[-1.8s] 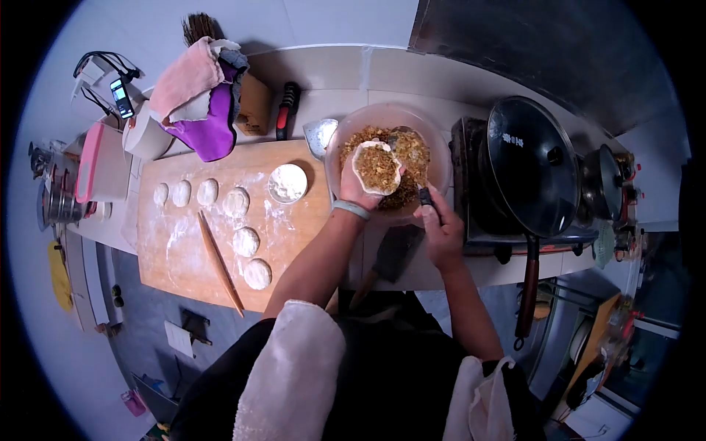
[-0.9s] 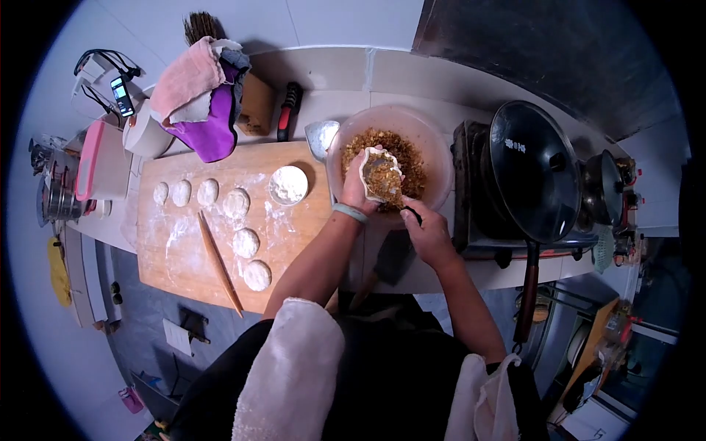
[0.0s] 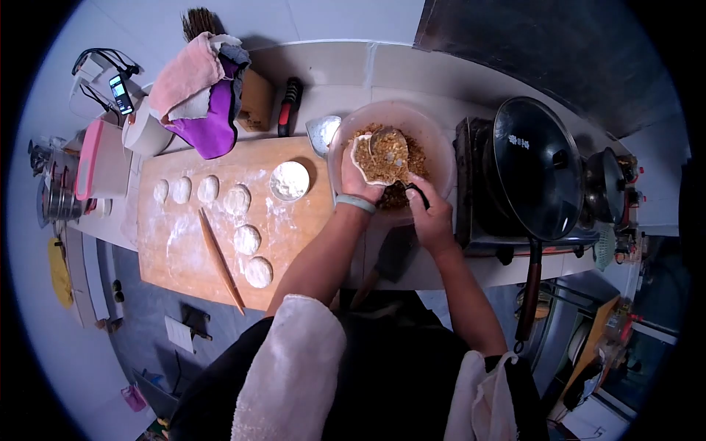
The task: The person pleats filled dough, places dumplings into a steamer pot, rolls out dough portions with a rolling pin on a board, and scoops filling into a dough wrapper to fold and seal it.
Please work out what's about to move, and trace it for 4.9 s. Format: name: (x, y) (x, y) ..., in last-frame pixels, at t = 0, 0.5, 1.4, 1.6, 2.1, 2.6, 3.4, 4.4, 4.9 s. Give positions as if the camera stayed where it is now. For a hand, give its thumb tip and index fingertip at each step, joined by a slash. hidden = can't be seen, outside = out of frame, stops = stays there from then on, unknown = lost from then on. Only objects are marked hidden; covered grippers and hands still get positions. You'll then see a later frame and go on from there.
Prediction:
filled dough wrapper (dumpling): (374, 159) (372, 164) (394, 152) (391, 149) (402, 150) (405, 152) hidden (398, 164) (400, 157)
metal scoop with black handle: (399, 166) (405, 171) (431, 205) (431, 205) hidden hidden hidden hidden hidden
left hand: (358, 139)/(375, 131) (354, 142)/(374, 137) (365, 127)/(388, 118) (364, 127)/(386, 116) (376, 124)/(399, 116) (391, 132)/(396, 124) (398, 142)/(397, 129) (383, 126)/(407, 125) (379, 124)/(400, 131)
right hand: (411, 194)/(410, 179) (421, 196)/(421, 184) (418, 148)/(394, 140) (411, 152)/(396, 147) (426, 139)/(402, 127) (432, 134)/(408, 122) (408, 146)/(403, 132) (399, 140)/(399, 126) (412, 171)/(416, 159)

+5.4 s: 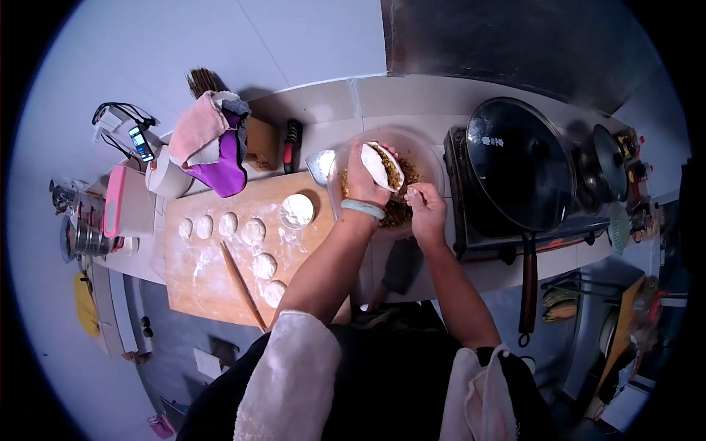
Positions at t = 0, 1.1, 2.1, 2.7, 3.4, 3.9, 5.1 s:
filled dough wrapper (dumpling): (382, 166) (373, 166) (364, 173) (353, 168) (328, 178) (309, 187) (293, 191)
left hand: (355, 141)/(375, 143) (345, 143)/(366, 144) (334, 150)/(355, 152) (323, 145)/(343, 144) (297, 154)/(319, 152) (280, 163)/(301, 159) (261, 166)/(289, 159)
right hand: (407, 191)/(408, 185) (389, 189)/(391, 183) (382, 191)/(385, 188) (364, 190)/(370, 188) (345, 197)/(349, 195) (323, 207)/(328, 204) (307, 206)/(313, 202)

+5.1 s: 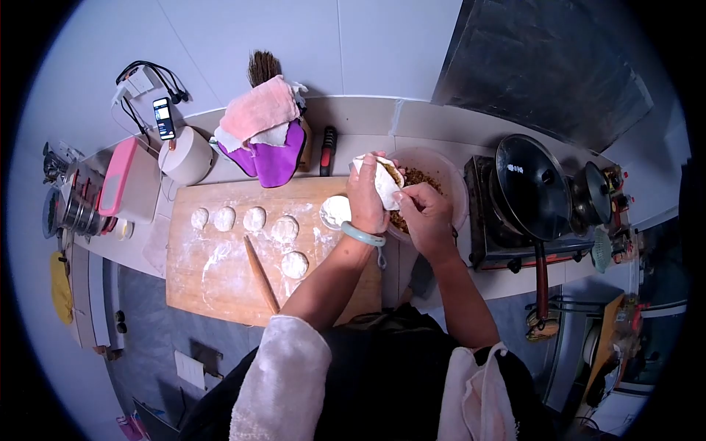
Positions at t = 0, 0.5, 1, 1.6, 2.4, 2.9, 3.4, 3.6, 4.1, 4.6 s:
filled dough wrapper (dumpling): (385, 183) (380, 187) (380, 190) (380, 192) (381, 194) (379, 197) (381, 199) (383, 199) (387, 200) (393, 202)
left hand: (361, 155)/(381, 155) (339, 162)/(383, 162) (341, 165)/(385, 166) (340, 165)/(385, 170) (346, 166)/(387, 169) (346, 168)/(387, 175) (350, 170)/(391, 179) (352, 171)/(393, 179) (357, 172)/(396, 179) (368, 172)/(401, 171)

